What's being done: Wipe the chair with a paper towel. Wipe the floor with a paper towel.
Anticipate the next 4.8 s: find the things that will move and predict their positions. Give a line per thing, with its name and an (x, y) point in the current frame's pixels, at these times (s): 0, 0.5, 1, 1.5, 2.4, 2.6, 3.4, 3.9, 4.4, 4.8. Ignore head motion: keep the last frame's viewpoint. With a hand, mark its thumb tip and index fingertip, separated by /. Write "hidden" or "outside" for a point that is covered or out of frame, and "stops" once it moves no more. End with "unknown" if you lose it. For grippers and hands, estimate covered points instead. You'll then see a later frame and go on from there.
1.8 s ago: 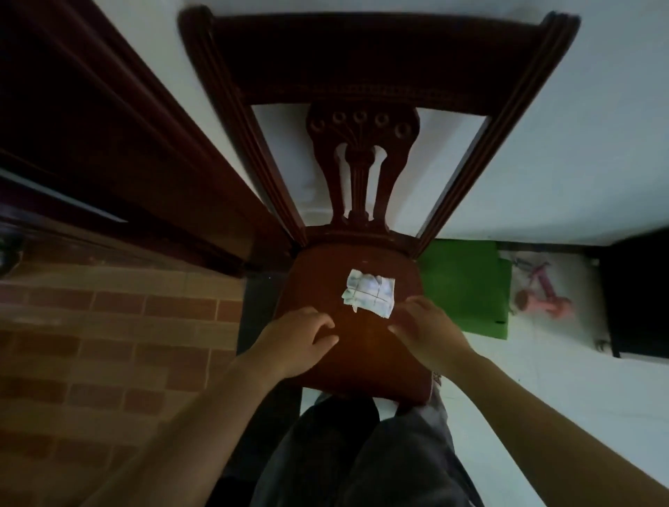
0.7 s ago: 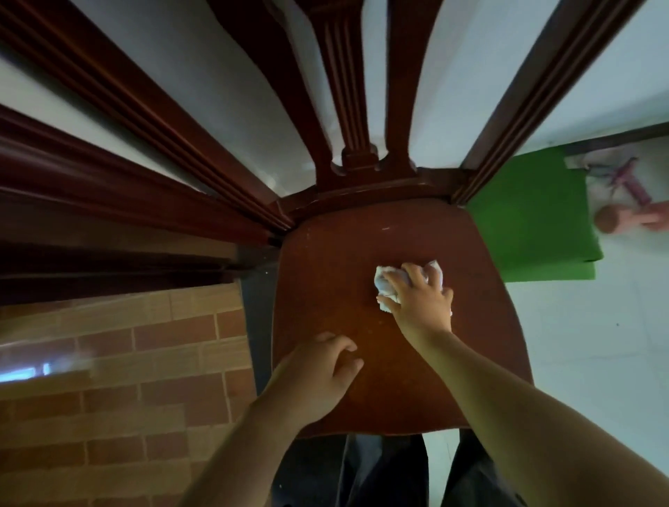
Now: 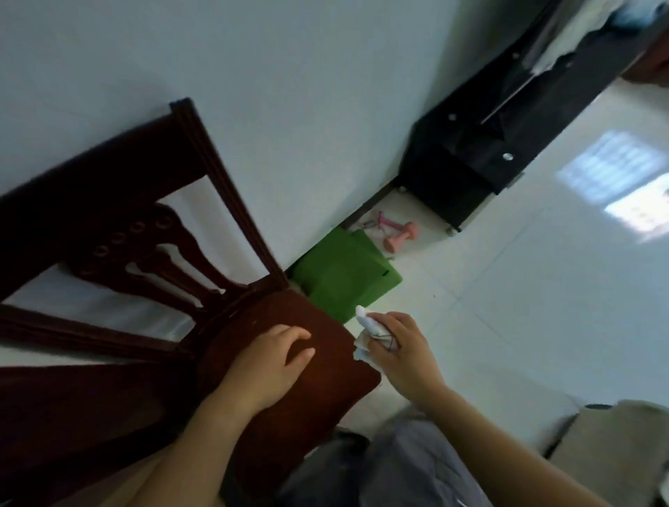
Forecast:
crumpled white paper towel: (373, 336) (657, 344) outside outside outside outside outside outside outside (662, 151)
left hand: (315, 344)/(314, 329) (606, 319)/(584, 295) outside outside outside outside outside outside outside (642, 154)/(634, 144)
right hand: (365, 336)/(364, 317) (646, 329)/(635, 331) outside outside outside outside outside outside outside (659, 147)/(659, 154)

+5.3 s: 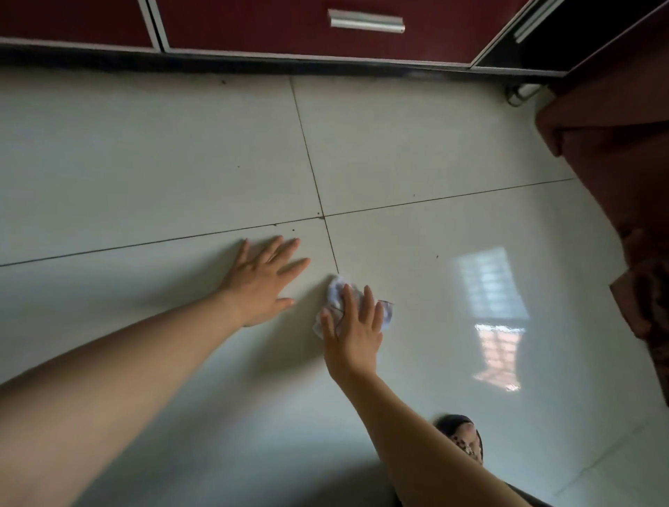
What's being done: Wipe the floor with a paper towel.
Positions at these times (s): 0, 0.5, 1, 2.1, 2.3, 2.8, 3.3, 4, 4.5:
crumpled white paper towel: (352, 307) (361, 291) (427, 302) (464, 219) (455, 233) (459, 208) (429, 194) (403, 235) (402, 228)
left hand: (299, 295)/(310, 251) (295, 292)/(300, 257) (380, 277)/(398, 244) (410, 242)/(412, 216) (413, 243)/(409, 209) (389, 226)/(382, 194) (387, 226)/(379, 194) (305, 257)/(305, 219) (305, 245)/(291, 207)
right hand: (326, 312)/(344, 285) (333, 292)/(343, 263) (410, 293)/(420, 275) (447, 207)/(459, 194) (439, 236)/(437, 219) (441, 197)/(450, 185) (412, 191)/(412, 177) (378, 241)/(392, 217) (374, 228)/(375, 211)

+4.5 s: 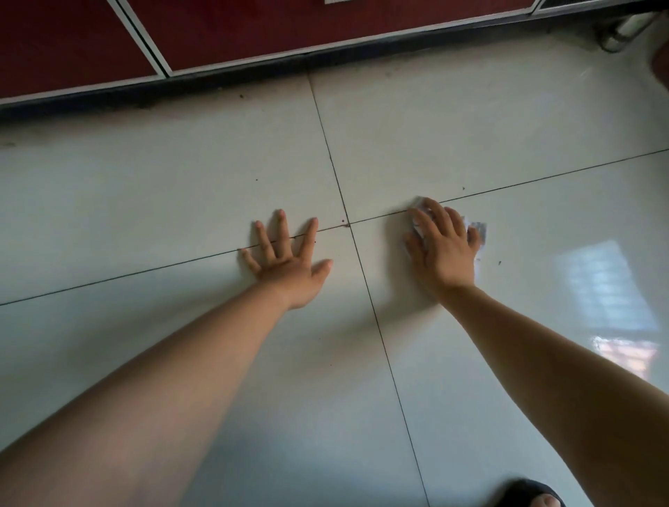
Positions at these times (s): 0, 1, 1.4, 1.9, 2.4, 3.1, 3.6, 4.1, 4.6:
crumpled white paper towel: (446, 230) (395, 206) (391, 251) (370, 285) (323, 282) (304, 234) (271, 188) (328, 261) (211, 305)
left hand: (329, 258)/(312, 217) (331, 268)/(314, 218) (311, 275)/(307, 230) (252, 307)/(243, 258) (246, 305)/(212, 247) (238, 297)/(182, 232) (235, 297)/(184, 233) (220, 298)/(188, 245) (127, 341)/(82, 297)
right hand: (410, 233)/(413, 212) (359, 210)/(363, 186) (353, 251)/(363, 222) (339, 305)/(349, 265) (294, 292)/(302, 264) (272, 242)/(291, 210) (241, 201)/(256, 171) (296, 258)/(322, 230) (173, 326)/(191, 286)

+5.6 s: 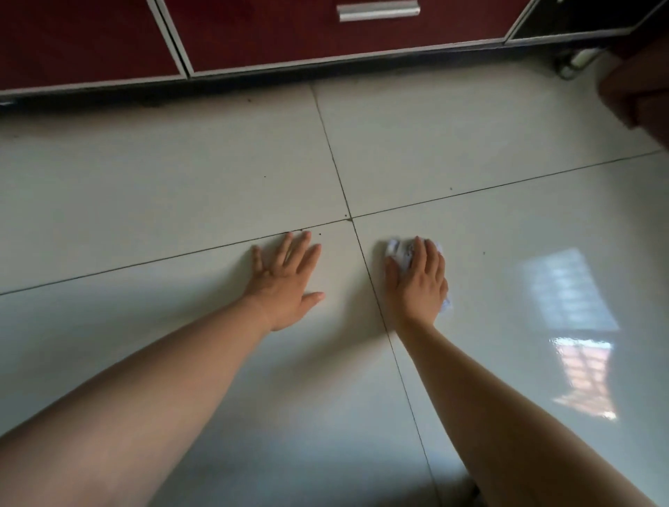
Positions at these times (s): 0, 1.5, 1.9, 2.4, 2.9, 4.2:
crumpled white paper towel: (416, 270) (501, 231) (501, 214) (511, 173) (480, 180) (140, 242)
left hand: (323, 288)/(316, 240) (414, 229)/(399, 194) (443, 203)/(428, 170) (443, 203)/(427, 172) (423, 197)/(414, 168) (109, 314)/(49, 279)
right hand: (390, 257)/(417, 238) (482, 217)/(508, 206) (481, 203)/(502, 193) (494, 161)/(511, 152) (461, 166)/(475, 157) (108, 261)/(123, 230)

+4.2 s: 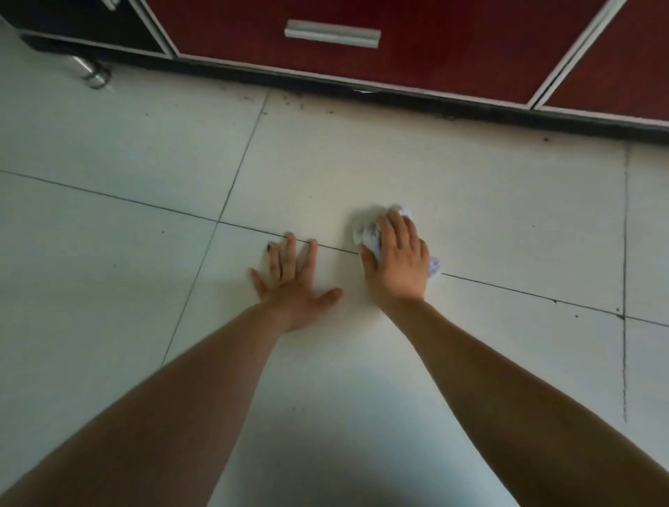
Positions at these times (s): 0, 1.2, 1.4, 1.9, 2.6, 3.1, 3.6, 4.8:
crumpled white paper towel: (393, 240) (294, 215) (311, 242) (497, 286) (559, 360) (655, 288) hidden hidden
left hand: (341, 289)/(311, 238) (314, 293)/(253, 241) (314, 294)/(249, 240) (327, 289)/(279, 241) (448, 336)/(443, 282) (608, 215)/(586, 118) unknown
right hand: (364, 247)/(380, 223) (260, 234)/(268, 200) (281, 263)/(288, 236) (467, 283)/(479, 262) (517, 361)/(533, 334) (630, 291)/(654, 224) unknown

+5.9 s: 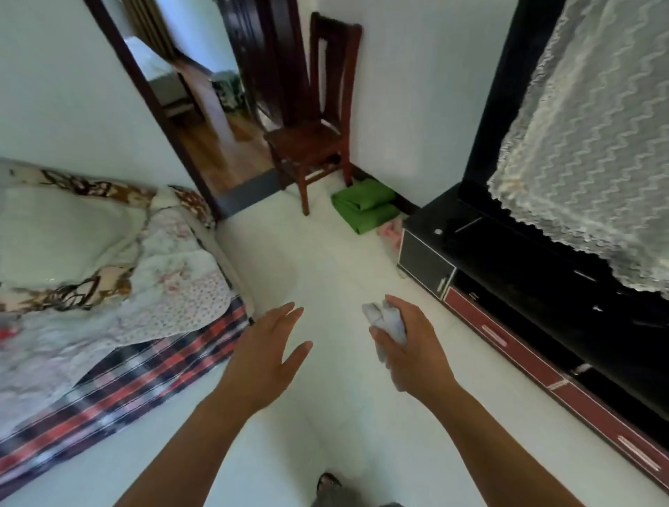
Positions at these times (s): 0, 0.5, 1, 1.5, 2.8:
crumpled white paper towel: (386, 327) (312, 247) (331, 156) (285, 112) (309, 57)
left hand: (310, 341)/(301, 308) (251, 248)/(247, 237) (288, 142)/(285, 144) (256, 113)/(252, 111) (287, 51)/(286, 50)
right hand: (369, 317)/(380, 318) (301, 246)/(309, 230) (322, 152)/(330, 144) (275, 107)/(282, 105) (304, 54)/(311, 53)

